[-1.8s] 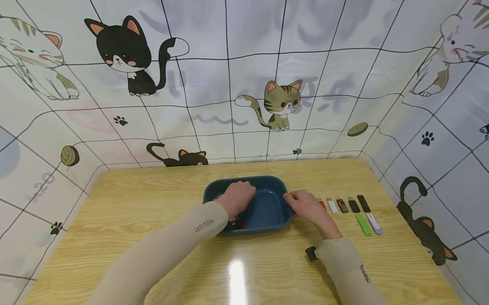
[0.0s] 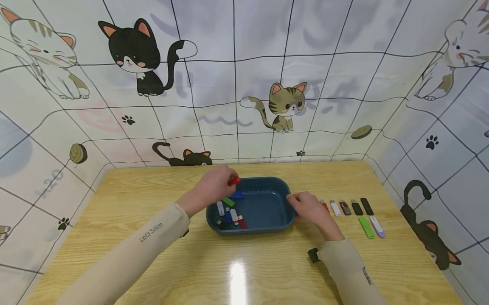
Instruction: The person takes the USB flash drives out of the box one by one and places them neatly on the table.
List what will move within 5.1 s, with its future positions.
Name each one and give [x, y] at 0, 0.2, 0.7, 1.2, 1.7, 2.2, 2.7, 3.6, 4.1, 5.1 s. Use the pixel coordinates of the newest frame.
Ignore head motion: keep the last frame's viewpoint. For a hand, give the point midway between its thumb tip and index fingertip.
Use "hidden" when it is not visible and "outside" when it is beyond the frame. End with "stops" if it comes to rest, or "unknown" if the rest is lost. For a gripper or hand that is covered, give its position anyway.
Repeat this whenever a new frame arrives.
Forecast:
bright red USB flash drive: [235, 180] [221, 180] [191, 191] [189, 203] [187, 210] [186, 210] [184, 210] [171, 222] [172, 213] [172, 213]
left hand: [238, 184] [225, 183] [194, 195] [194, 204] [192, 202] [192, 214] [187, 213] [173, 217] [199, 193] [244, 213]

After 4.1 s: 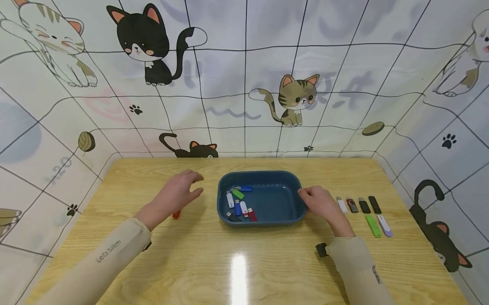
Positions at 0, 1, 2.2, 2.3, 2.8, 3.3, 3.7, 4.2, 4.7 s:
white and red USB flash drive: [244, 208] hidden hidden hidden hidden hidden [241, 196] [227, 193] [202, 191]
left hand: [205, 186] [249, 208] [253, 207] [253, 207] [251, 207] [249, 204] [244, 200] [232, 195] [207, 192]

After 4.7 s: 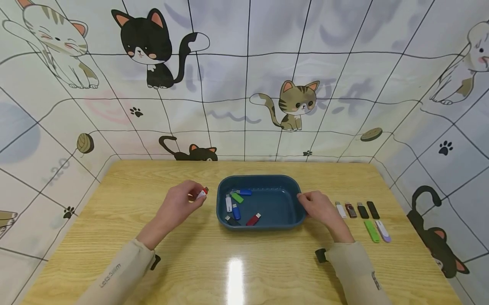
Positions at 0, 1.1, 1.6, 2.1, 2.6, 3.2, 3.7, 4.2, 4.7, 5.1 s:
white and red USB flash drive: [202, 194] [166, 205] [166, 209] [166, 212] stops
left hand: [207, 195] [170, 208] [169, 213] [169, 213] [169, 214] [184, 193] [225, 190] [257, 205] [260, 220] [262, 219]

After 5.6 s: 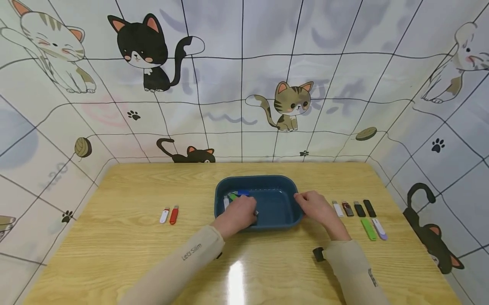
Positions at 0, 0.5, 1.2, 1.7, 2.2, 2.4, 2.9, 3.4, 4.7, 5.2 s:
dark red USB flash drive: [256, 213] [256, 206] [241, 198] [224, 195] [195, 194] [185, 195] [163, 199] [155, 212] [153, 219] [152, 219]
left hand: [257, 218] [255, 210] [246, 201] [228, 198] [201, 197] [193, 197] [172, 202] [161, 208] [158, 214] [158, 214]

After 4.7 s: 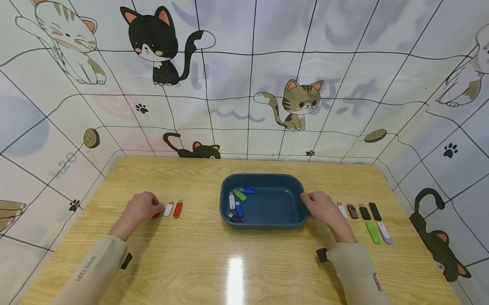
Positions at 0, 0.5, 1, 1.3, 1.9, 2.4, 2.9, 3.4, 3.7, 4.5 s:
blue USB flash drive: [239, 210] [239, 210] [239, 210] [239, 210] [239, 210] [239, 210] hidden hidden hidden [254, 201]
left hand: [162, 208] [162, 209] [161, 203] [170, 190] [216, 187] [243, 205] [245, 218] [244, 216] [250, 211] [249, 214]

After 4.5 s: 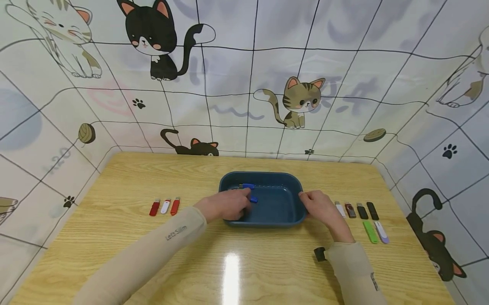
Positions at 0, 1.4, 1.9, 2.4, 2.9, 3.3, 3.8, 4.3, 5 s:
black USB flash drive: hidden [248, 206] [247, 204] [246, 198] [231, 192] [224, 187] [204, 187] [183, 187] [157, 191]
left hand: [247, 212] [251, 208] [249, 205] [249, 200] [239, 193] [230, 190] [209, 190] [188, 190] [162, 193]

